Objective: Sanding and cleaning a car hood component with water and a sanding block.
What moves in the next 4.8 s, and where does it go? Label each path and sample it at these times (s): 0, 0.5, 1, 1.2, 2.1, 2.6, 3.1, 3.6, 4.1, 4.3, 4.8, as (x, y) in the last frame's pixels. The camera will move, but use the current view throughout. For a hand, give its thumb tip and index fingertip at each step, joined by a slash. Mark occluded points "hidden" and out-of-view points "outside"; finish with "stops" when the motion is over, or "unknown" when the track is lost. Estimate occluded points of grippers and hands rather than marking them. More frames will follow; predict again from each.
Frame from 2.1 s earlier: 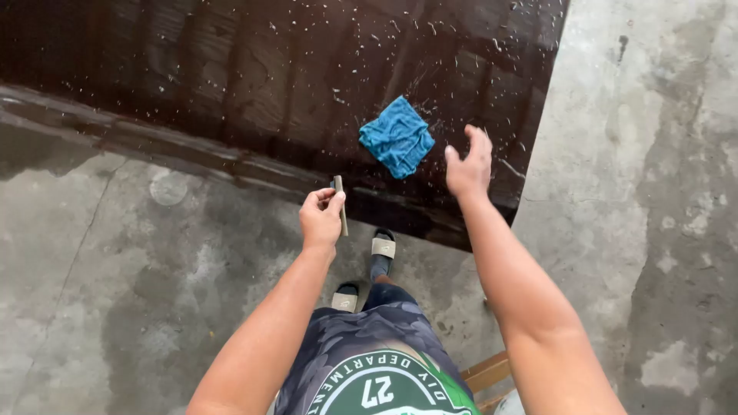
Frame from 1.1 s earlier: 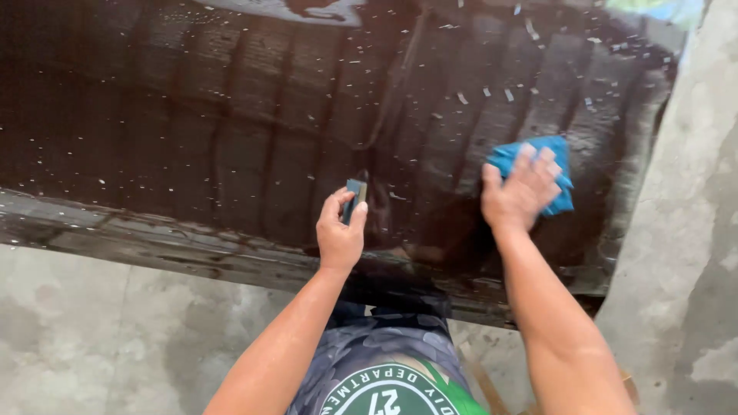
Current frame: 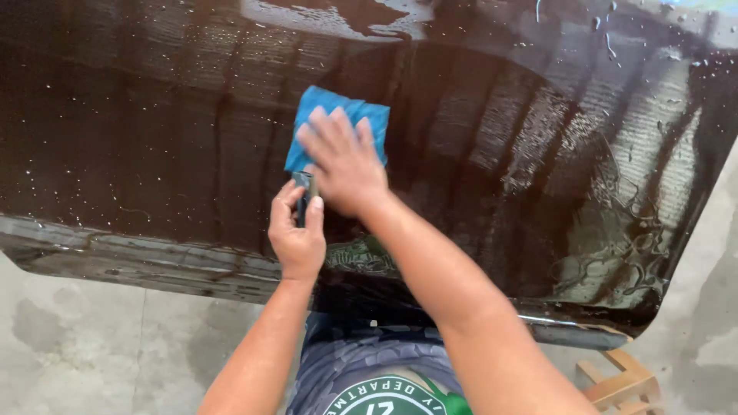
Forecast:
blue cloth: (338, 133) (525, 125) (351, 181) (498, 206) (428, 265) (507, 189) (464, 240) (457, 203) (492, 226) (559, 233) (384, 171)
sanding block wrapped in sandpaper: (303, 196) (315, 188) (316, 193) (326, 193) (344, 212) (351, 222) (345, 222) (347, 228) (366, 230) (382, 235) (390, 241)
left hand: (316, 201)/(303, 190) (325, 195)/(313, 182) (327, 200)/(314, 187) (336, 199)/(325, 186) (352, 219)/(343, 204) (359, 230)/(349, 215) (353, 229)/(343, 215) (357, 234)/(347, 221) (373, 238)/(364, 224) (385, 249)/(382, 233) (387, 258)/(389, 240)
right hand: (310, 171)/(306, 130) (490, 123)/(524, 96) (328, 222)/(325, 183) (466, 228)/(483, 196) (404, 296)/(403, 264) (466, 201)/(497, 174) (442, 268)/(447, 234) (428, 220)/(444, 187) (466, 241)/(484, 212) (532, 220)/(567, 208) (366, 205)/(358, 166)

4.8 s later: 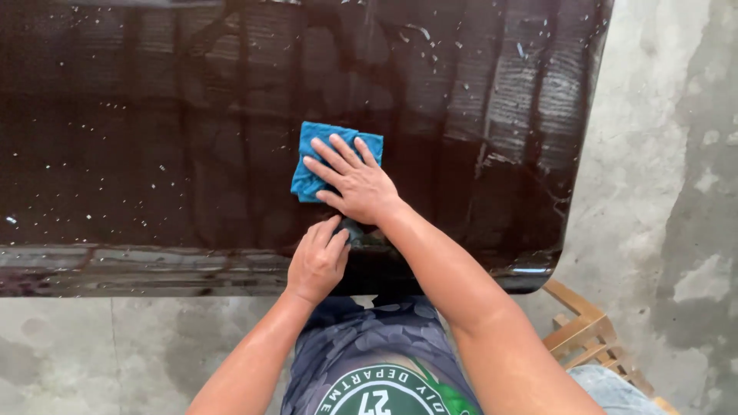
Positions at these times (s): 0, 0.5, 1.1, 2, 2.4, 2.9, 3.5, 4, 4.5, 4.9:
blue cloth: (337, 161) (501, 129) (318, 141) (483, 223) (355, 149) (463, 163) (300, 62) (285, 125) (496, 180) (314, 226)
sanding block wrapped in sandpaper: (346, 232) (345, 211) (345, 221) (370, 221) (307, 232) (295, 227) (289, 223) (293, 227) (305, 232) (271, 236)
left hand: (345, 249)/(345, 231) (347, 227)/(342, 210) (347, 237)/(342, 220) (371, 237)/(369, 220) (315, 242)/(304, 228) (302, 238)/(291, 225) (296, 236)/(286, 220) (298, 241)/(291, 226) (309, 244)/(302, 230) (279, 246)/(268, 233)
right hand: (319, 197)/(306, 159) (480, 135)/(515, 110) (299, 179)/(283, 138) (447, 240)/(471, 204) (320, 189)/(321, 139) (432, 184)/(456, 147) (265, 100)/(269, 43) (261, 162)/(252, 114) (467, 165)/(506, 152) (289, 258)/(288, 225)

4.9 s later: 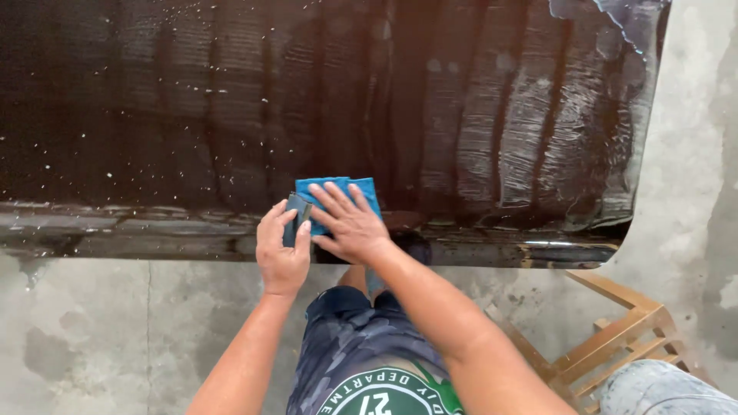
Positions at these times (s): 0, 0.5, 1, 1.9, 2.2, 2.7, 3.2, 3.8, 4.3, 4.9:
blue cloth: (338, 206) (522, 180) (371, 189) (493, 177) (352, 187) (531, 125) (345, 134) (544, 195) (397, 210) (446, 229)
sanding block wrapped in sandpaper: (296, 214) (300, 220) (302, 218) (328, 212) (329, 203) (338, 197) (319, 201) (366, 212) (369, 225) (379, 232)
left hand: (305, 224)/(293, 212) (309, 229)/(297, 215) (311, 228)/(299, 215) (334, 223)/(326, 207) (337, 213)/(326, 200) (345, 208)/(335, 192) (326, 211)/(315, 197) (370, 224)/(364, 210) (371, 239)/(367, 223) (382, 244)/(377, 229)
right hand: (314, 239)/(313, 206) (488, 176)/(521, 154) (338, 218)/(346, 174) (454, 173)/(486, 148) (325, 226)/(320, 189) (486, 122)/(525, 95) (319, 165)/(316, 121) (513, 184)/(549, 169) (371, 230)/(367, 194) (407, 245)/(423, 208)

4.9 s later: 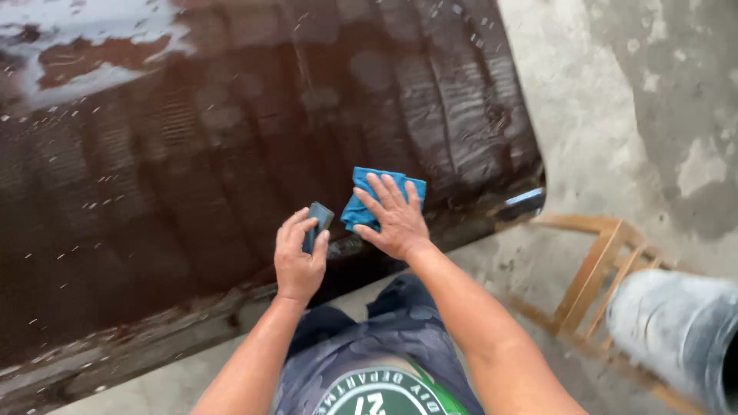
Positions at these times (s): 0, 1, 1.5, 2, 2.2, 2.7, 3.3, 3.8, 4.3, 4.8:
blue cloth: (384, 198) (280, 224) (424, 170) (219, 237) (266, 228) (338, 201) (325, 219) (371, 202) (265, 237) (360, 187)
sanding block wrapped in sandpaper: (317, 224) (244, 270) (242, 258) (196, 286) (193, 288) (203, 284) (202, 276) (177, 277) (161, 292) (156, 290)
left hand: (324, 234)/(314, 221) (255, 277)/(242, 267) (252, 266)/(239, 257) (208, 292)/(192, 284) (203, 295)/(188, 287) (214, 290)/(200, 280) (213, 281)/(199, 271) (187, 283)/(172, 273) (172, 297)/(156, 289) (169, 296)/(153, 287)
right hand: (357, 229)/(359, 189) (269, 263)/(253, 224) (391, 176)/(413, 143) (221, 276)/(196, 242) (263, 262)/(247, 225) (314, 216)/(326, 180) (317, 102)/(334, 54) (347, 186)/(364, 156) (252, 265)/(240, 231) (350, 164)/(377, 151)

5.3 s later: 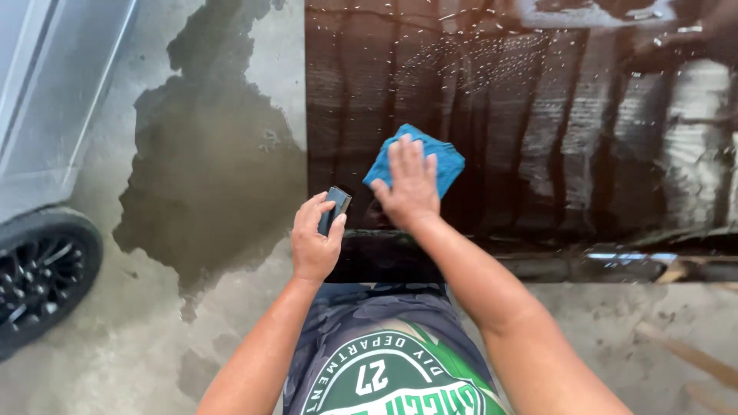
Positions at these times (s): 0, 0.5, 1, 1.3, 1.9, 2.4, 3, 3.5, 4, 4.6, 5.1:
blue cloth: (415, 164) (418, 232) (415, 253) (416, 258) (453, 241) (506, 200) (501, 192) (519, 190) (561, 199) (561, 199) (531, 179)
sanding block wrapped in sandpaper: (334, 207) (342, 220) (359, 238) (368, 243) (395, 239) (426, 212) (433, 201) (435, 197) (473, 214) (445, 219) (414, 217)
left hand: (341, 217)/(332, 204) (346, 231)/(341, 216) (359, 249)/(358, 234) (369, 256)/(368, 241) (398, 249)/(395, 235) (424, 200)/(430, 194) (427, 187)/(436, 181) (435, 185)/(439, 178) (463, 197)/(468, 196) (444, 207)/(443, 203) (417, 232)/(412, 215)
right hand: (376, 181)/(401, 140) (381, 247)/(393, 211) (379, 272)/(390, 245) (382, 278)/(389, 247) (415, 261)/(425, 230) (462, 223)/(478, 193) (459, 219)/(473, 189) (473, 213)/(492, 188) (488, 226)/(491, 206) (456, 233)/(459, 211) (477, 192)/(504, 157)

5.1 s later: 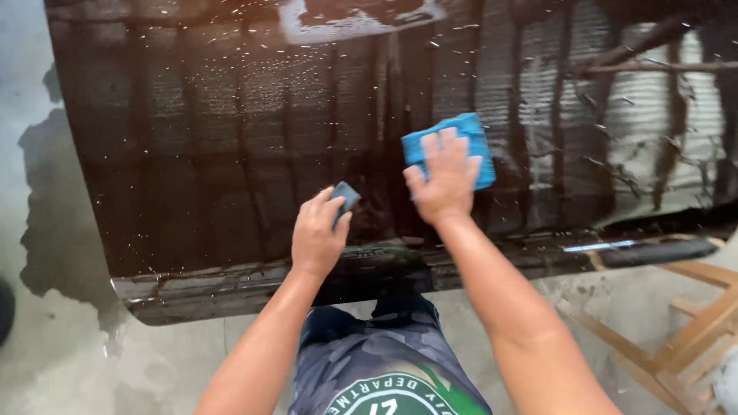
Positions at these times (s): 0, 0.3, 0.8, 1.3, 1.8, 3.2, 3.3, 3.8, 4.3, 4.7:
blue cloth: (450, 152) (463, 141) (462, 137) (464, 131) (466, 130) (465, 136) (449, 133) (481, 78) (499, 136) (407, 104)
sanding block wrapped in sandpaper: (343, 199) (364, 173) (359, 139) (378, 154) (357, 128) (352, 149) (353, 150) (349, 155) (350, 157) (352, 166)
left hand: (347, 215)/(340, 198) (362, 189)/(362, 173) (358, 158)/(355, 138) (374, 171)/(375, 152) (356, 147)/(354, 130) (353, 167)/(349, 149) (353, 167)/(350, 149) (349, 175)/(345, 156) (349, 175)/(346, 156) (351, 185)/(350, 165)
right hand: (409, 173)/(431, 136) (424, 150)/(452, 118) (425, 152)/(452, 119) (423, 148)/(451, 114) (422, 151)/(447, 112) (471, 138)/(465, 128) (433, 159)/(432, 131) (433, 105)/(461, 66) (466, 168)/(481, 136) (387, 151)/(378, 116)

